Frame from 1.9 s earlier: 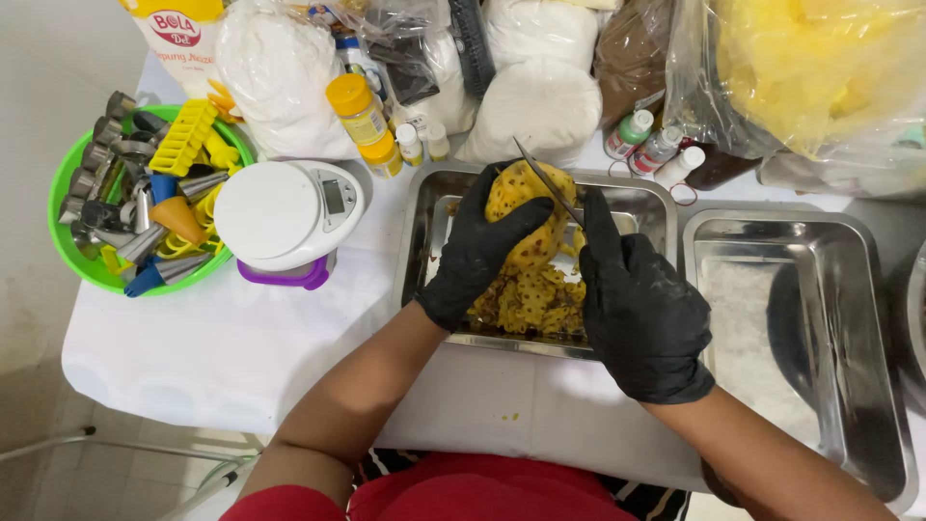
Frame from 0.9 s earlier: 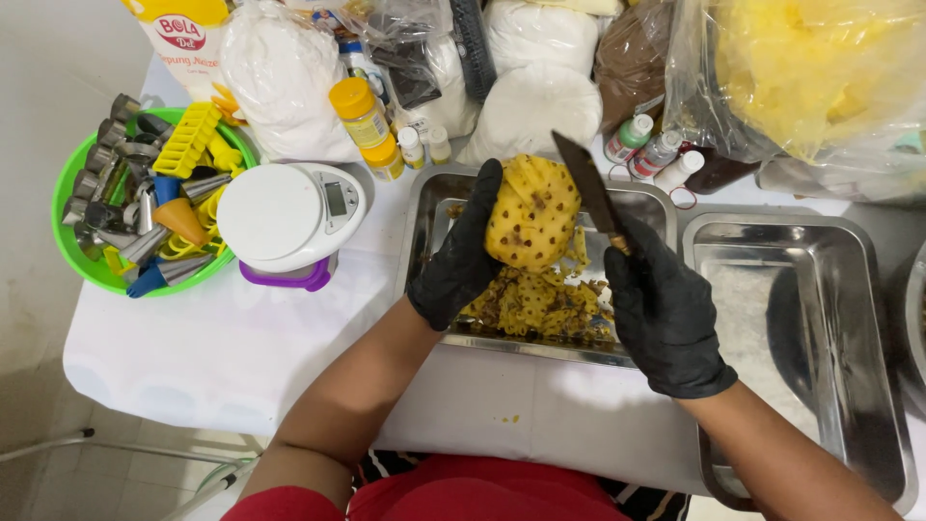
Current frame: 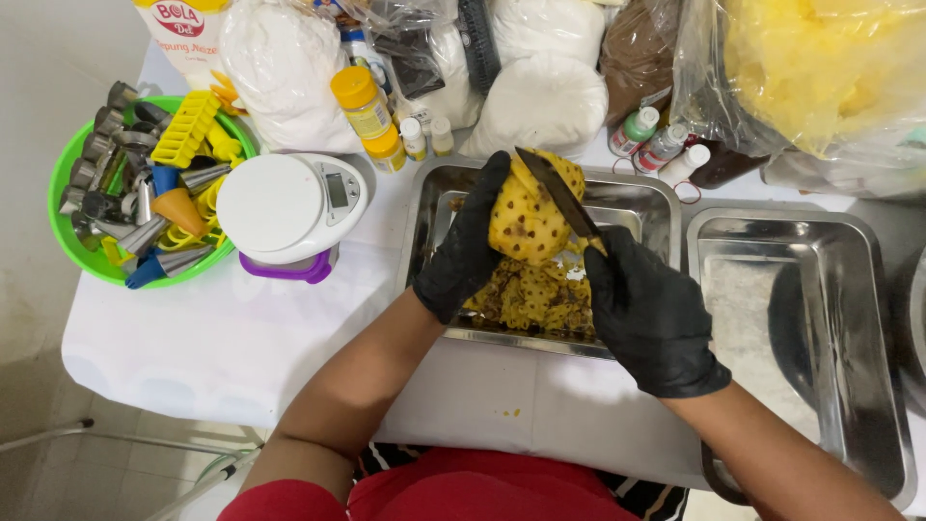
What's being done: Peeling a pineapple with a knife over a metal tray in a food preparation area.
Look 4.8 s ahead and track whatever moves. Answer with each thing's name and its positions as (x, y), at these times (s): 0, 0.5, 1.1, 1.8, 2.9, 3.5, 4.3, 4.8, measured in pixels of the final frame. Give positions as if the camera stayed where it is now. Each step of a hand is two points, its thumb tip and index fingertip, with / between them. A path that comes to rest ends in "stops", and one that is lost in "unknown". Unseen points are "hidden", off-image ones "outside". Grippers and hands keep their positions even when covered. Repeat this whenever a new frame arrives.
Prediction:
peeled yellow pineapple: (535, 207) (538, 211) (536, 205) (532, 203) (532, 203) (540, 213) (546, 223) (545, 225)
left hand: (483, 186)/(504, 162) (494, 179)/(509, 154) (492, 176)/(507, 158) (489, 161)/(511, 156) (488, 155)/(519, 159) (497, 191)/(516, 166) (502, 203)/(528, 178) (510, 205)/(534, 176)
right hand: (591, 260)/(602, 236) (602, 254)/(609, 227) (586, 268)/(585, 228) (580, 269)/(588, 228) (602, 263)/(603, 246) (599, 244)/(608, 224) (591, 238)/(597, 222) (588, 240)/(593, 220)

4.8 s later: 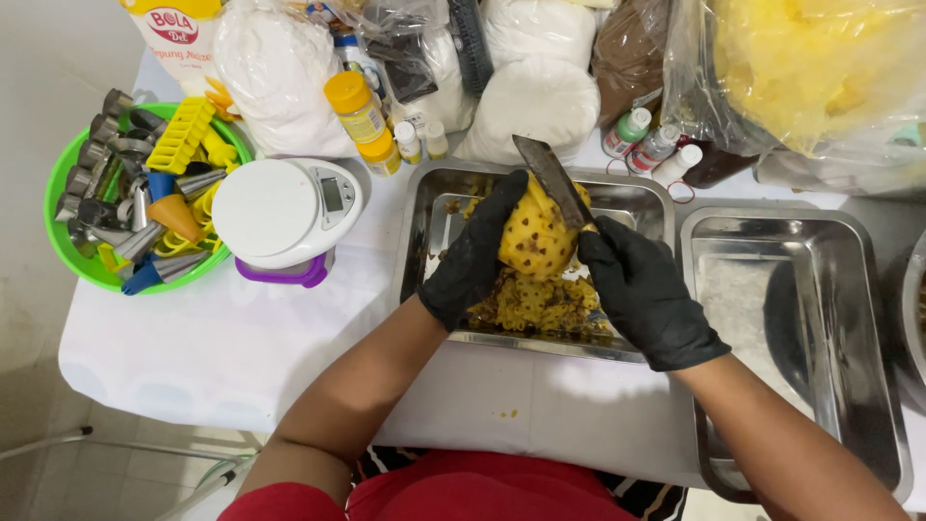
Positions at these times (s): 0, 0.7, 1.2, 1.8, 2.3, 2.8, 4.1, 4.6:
dark-bladed knife with wooden handle: (570, 204) (574, 210) (583, 217) (607, 224) (630, 212) (584, 207) (612, 219) (608, 203)
left hand: (505, 205)/(529, 175) (507, 214)/(530, 180) (489, 200)/(516, 177) (526, 183)/(527, 156) (541, 177)/(536, 156) (527, 178)/(536, 173) (524, 169)/(557, 178) (500, 158)/(555, 179)
right hand: (583, 239)/(588, 218) (583, 250)/(590, 227) (598, 243)/(600, 221) (616, 242)/(632, 259) (626, 230)/(646, 215) (596, 233)/(605, 200) (572, 236)/(593, 195) (615, 279)/(622, 219)

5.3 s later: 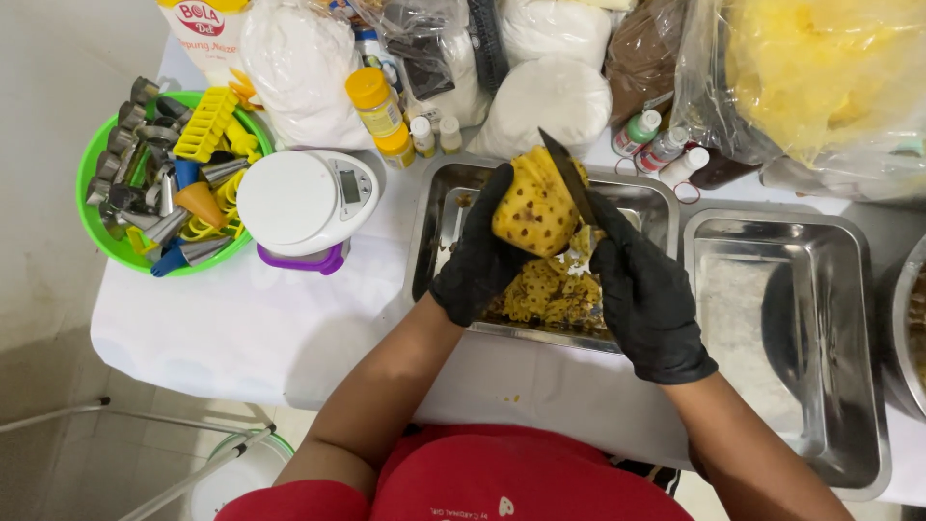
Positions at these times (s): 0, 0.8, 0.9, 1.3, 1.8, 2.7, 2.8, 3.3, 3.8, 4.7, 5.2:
peeled yellow pineapple: (540, 203) (540, 213) (542, 213) (539, 213) (541, 217) (528, 210) (531, 208) (528, 208) (528, 208) (532, 213) (521, 204)
dark-bladed knife with wooden handle: (582, 201) (561, 220) (559, 216) (564, 230) (566, 236) (597, 235) (581, 246) (542, 244) (532, 232) (544, 244) (532, 230)
left hand: (511, 167)/(546, 172) (505, 169)/(557, 170) (508, 171)/(553, 167) (505, 167)/(556, 171) (508, 173)/(554, 172) (499, 171)/(545, 170) (492, 172)/(534, 165) (488, 170)/(532, 161) (498, 197)/(534, 167) (493, 172)/(542, 166) (480, 180)/(525, 170)
right hand: (596, 244)/(593, 202) (586, 265)/(590, 228) (581, 268)/(582, 228) (583, 286)/(587, 246) (580, 285)/(585, 245) (599, 300)/(607, 257) (580, 305)/(583, 272) (572, 308)/(565, 265) (564, 290)/(553, 245) (587, 298)/(565, 247) (572, 290)/(554, 248)

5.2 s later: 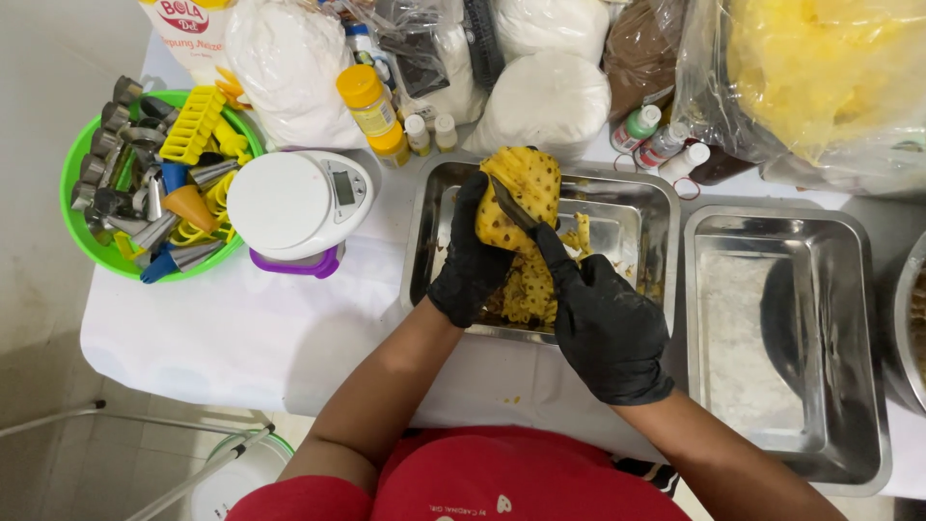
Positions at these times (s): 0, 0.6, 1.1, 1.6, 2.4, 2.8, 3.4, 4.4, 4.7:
peeled yellow pineapple: (518, 200) (519, 199) (529, 210) (526, 210) (530, 213) (526, 212) (537, 218) stops
dark-bladed knife with wooden handle: (530, 226) (538, 232) (551, 237) (569, 227) (564, 227) (564, 233) (558, 224) (584, 203) (579, 191)
left hand: (476, 175)/(522, 164) (476, 171)/(533, 169) (491, 176)/(534, 169) (490, 171)/(540, 170) (490, 184)/(535, 160) (483, 170)/(537, 168) (502, 179)/(547, 176) (519, 183)/(537, 173) (562, 184)/(531, 148)
right hand: (570, 286)/(552, 245) (572, 292)/(554, 254) (558, 283)/(567, 238) (587, 268)/(588, 228) (587, 253)/(598, 231) (587, 260)/(597, 237) (577, 256)/(585, 233) (550, 247)/(580, 213) (547, 235)/(569, 214)

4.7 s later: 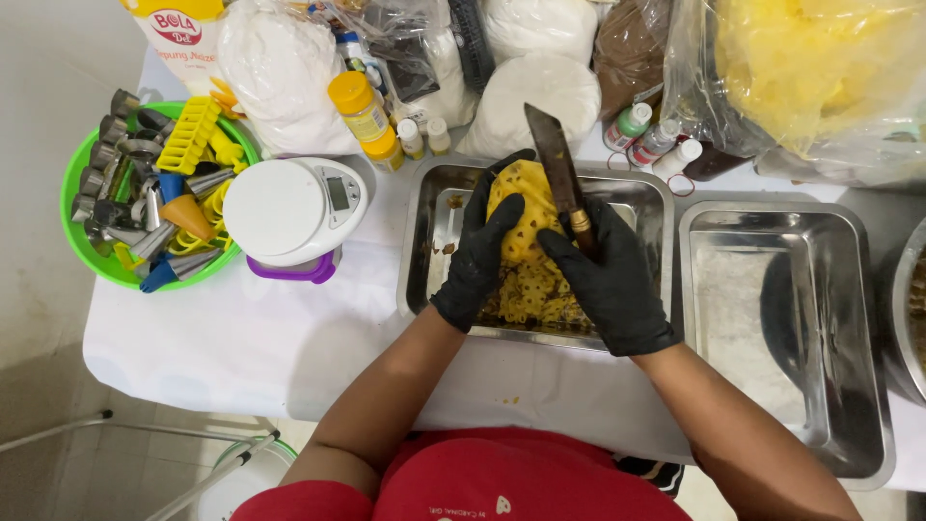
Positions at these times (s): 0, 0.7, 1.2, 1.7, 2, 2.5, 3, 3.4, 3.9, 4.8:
dark-bladed knife with wooden handle: (567, 188) (592, 214) (546, 237) (545, 236) (558, 231) (555, 222) (556, 222) (556, 222) (580, 227) (615, 210)
left hand: (548, 182)/(519, 148) (508, 174)/(512, 142) (501, 182)/(503, 143) (511, 193)/(508, 146) (502, 183)/(503, 145) (510, 198)/(510, 154) (515, 199)/(523, 163) (516, 203)/(511, 166) (515, 191)/(519, 164) (498, 168)/(532, 155)
right hand: (537, 233)/(559, 212) (603, 248)/(601, 210) (578, 280)/(566, 230) (572, 276)/(564, 231) (573, 270)/(568, 226) (574, 252)/(584, 223) (570, 253)/(579, 230) (566, 262)/(575, 237) (619, 246)/(619, 220) (613, 217)/(619, 250)

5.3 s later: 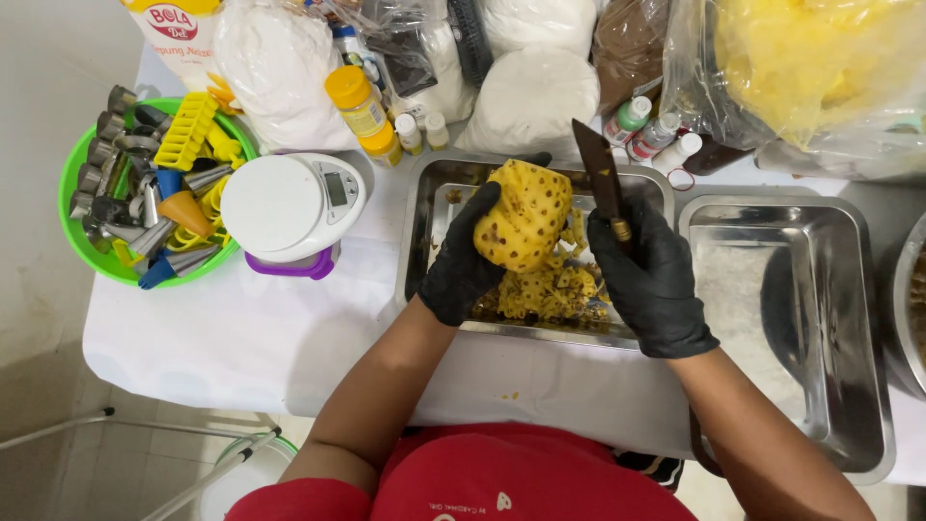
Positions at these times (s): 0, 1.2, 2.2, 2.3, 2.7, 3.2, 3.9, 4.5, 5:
dark-bladed knife with wooden handle: (609, 197) (549, 215) (555, 215) (568, 207) (537, 232) (539, 236) (543, 235) (546, 241) (540, 231)
right hand: (591, 222)/(607, 205) (570, 265)/(565, 223) (581, 268)/(577, 226) (593, 270)/(592, 234) (571, 291)/(560, 256) (564, 292)/(566, 251) (571, 291)/(568, 254) (576, 300)/(575, 262) (564, 281)/(554, 247)

